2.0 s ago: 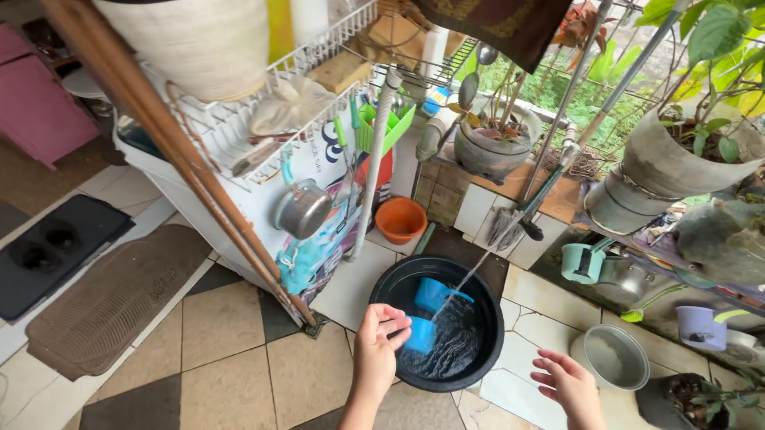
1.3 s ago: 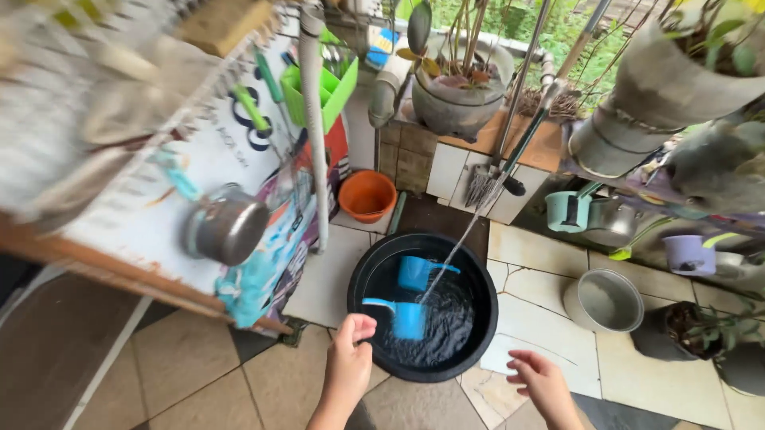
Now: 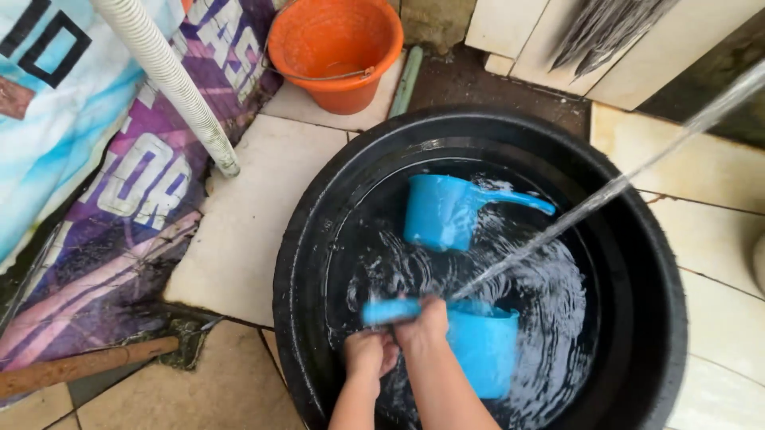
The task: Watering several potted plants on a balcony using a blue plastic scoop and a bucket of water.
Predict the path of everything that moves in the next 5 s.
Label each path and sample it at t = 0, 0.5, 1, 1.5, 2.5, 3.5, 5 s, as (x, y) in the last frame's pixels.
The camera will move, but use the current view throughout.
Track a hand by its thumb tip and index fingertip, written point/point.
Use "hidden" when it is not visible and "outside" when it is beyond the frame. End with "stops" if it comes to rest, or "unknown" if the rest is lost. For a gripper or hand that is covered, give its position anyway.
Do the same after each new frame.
blue plastic water scoop: (476, 344) (554, 291) outside hidden hidden hidden hidden
left hand: (384, 330)/(389, 335) (417, 275)/(423, 283) outside unknown
right hand: (426, 294)/(419, 296) (533, 359)/(523, 353) outside unknown

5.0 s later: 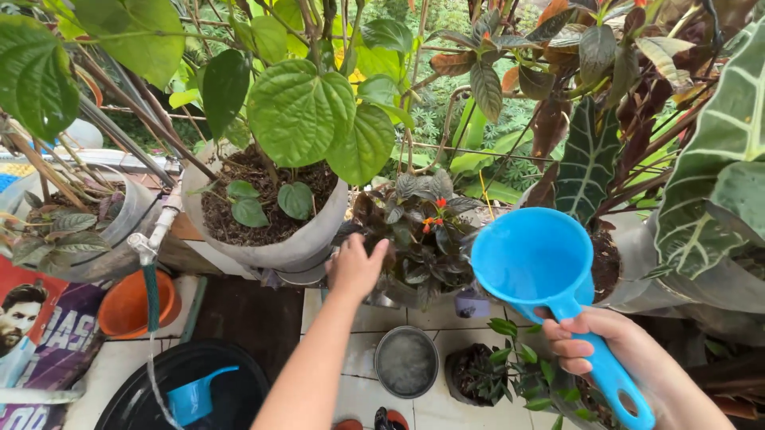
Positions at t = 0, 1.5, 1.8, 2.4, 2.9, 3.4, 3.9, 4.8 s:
blue plastic water scoop: (537, 270) (394, 233) (361, 215) (413, 187) (359, 62) (379, 182) (168, 252) outside
left hand: (384, 242)/(360, 240) (306, 240)/(297, 224) (320, 226)/(313, 213) (301, 163)/(296, 159) (312, 120)/(317, 106) (291, 171)/(298, 168) (149, 240)/(171, 249) (34, 314)/(44, 305)
right hand: (572, 324)/(544, 316) (428, 283)/(406, 291) (373, 278)/(360, 278) (388, 249)/(380, 219) (336, 140)/(335, 136) (435, 236)/(401, 223) (255, 298)/(226, 301) outside

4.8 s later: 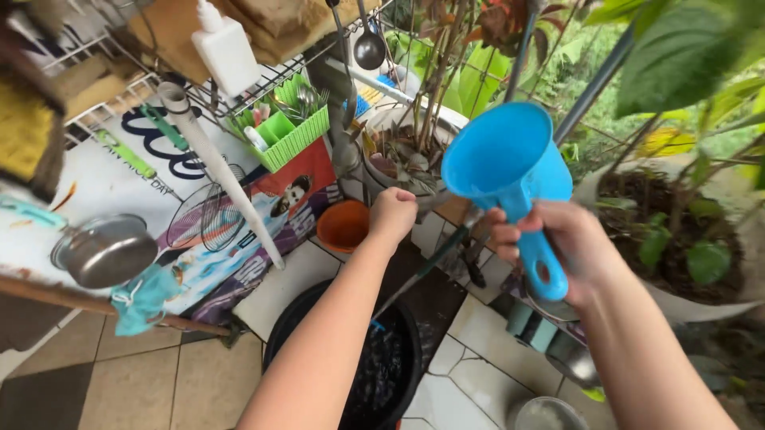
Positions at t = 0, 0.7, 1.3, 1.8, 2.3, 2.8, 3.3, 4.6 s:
blue plastic water scoop: (508, 166) (446, 120) (458, 94) (481, 117) (441, 120) (434, 103) (496, 91) (484, 117)
left hand: (412, 204)/(413, 200) (400, 166)/(384, 150) (398, 170)/(389, 166) (391, 168)/(388, 164) (397, 158)/(394, 170) (395, 143)/(397, 140) (412, 143)/(417, 128) (343, 212)/(346, 215)
right hand: (526, 225)/(492, 203) (436, 161)/(435, 155) (438, 134)/(443, 130) (464, 163)/(469, 156) (429, 172)/(427, 161) (416, 153)/(415, 147) (451, 144)/(457, 140) (469, 215)/(498, 169)

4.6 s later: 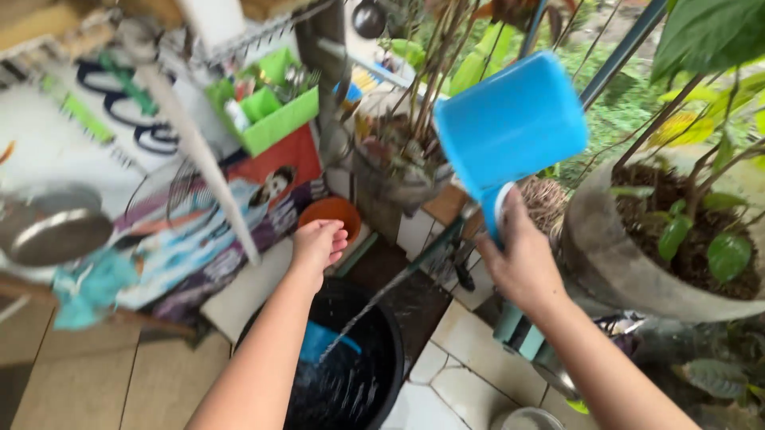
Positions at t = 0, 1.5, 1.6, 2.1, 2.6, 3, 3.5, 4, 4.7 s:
blue plastic water scoop: (509, 127) (354, 331) (359, 332) (349, 347) (365, 281) (408, 266) (693, 286) outside hidden
left hand: (337, 223)/(341, 227) (305, 377)/(303, 374) (301, 377)/(301, 374) (302, 370)/(304, 366) (251, 294)/(258, 282) (59, 239)/(110, 217) unknown
right hand: (483, 239)/(520, 188) (356, 368)/(365, 350) (361, 364)/(366, 358) (358, 370)/(356, 375) (378, 315)/(375, 324) (462, 333)/(444, 324) outside outside/(460, 104) unknown

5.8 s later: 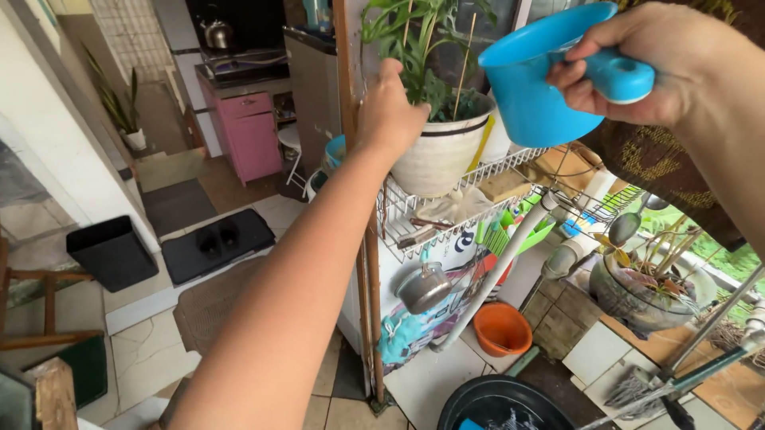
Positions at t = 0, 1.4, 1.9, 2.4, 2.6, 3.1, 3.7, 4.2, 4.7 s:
blue plastic water scoop: (552, 79) (558, 62) (588, 37) (544, 1) (537, 2) (580, 15) outside (549, 39) (580, 53)
left hand: (424, 106)/(396, 65) (429, 99)/(421, 94) (454, 40)/(408, 19) (450, 69)/(443, 59) (452, 63)/(443, 59) (435, 76)/(413, 68) (464, 37)/outside (437, 94)/(461, 69) (454, 167)/(449, 120)
right hand: (574, 49)/(571, 55) (559, 72)/(561, 73) (630, 10)/(615, 20) outside outside outside outside outside/(579, 6) (637, 19)/(618, 21)

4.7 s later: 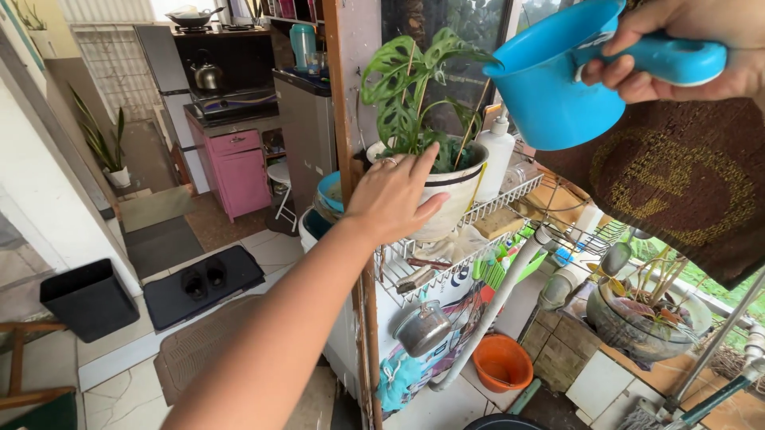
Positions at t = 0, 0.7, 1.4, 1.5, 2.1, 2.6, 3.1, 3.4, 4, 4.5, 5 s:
blue plastic water scoop: (561, 76) (540, 76) (520, 78) (538, 68) (515, 27) (491, 46) (539, 51) (531, 47) (515, 37) (565, 112) (576, 328)
left hand: (445, 196)/(435, 147) (453, 185)/(428, 173) (453, 178)/(430, 170) (441, 150)/(422, 156) (411, 140)/(400, 117) (379, 141)/(383, 146) (453, 155)/(450, 149) (446, 154)/(443, 160) (434, 151)/(435, 145) (442, 204)/(444, 204) (474, 356)/(473, 352)
right hand: (614, 43)/(594, 45) (562, 74)/(564, 79) (550, 72)/(551, 83) (572, 46)/(569, 57) (506, 7)/(516, 19) (497, 44)/(507, 53) (602, 35)/(570, 40) (551, 54)/(561, 56) (539, 52)/(555, 59) (620, 97)/(616, 101) (634, 375)/(619, 370)

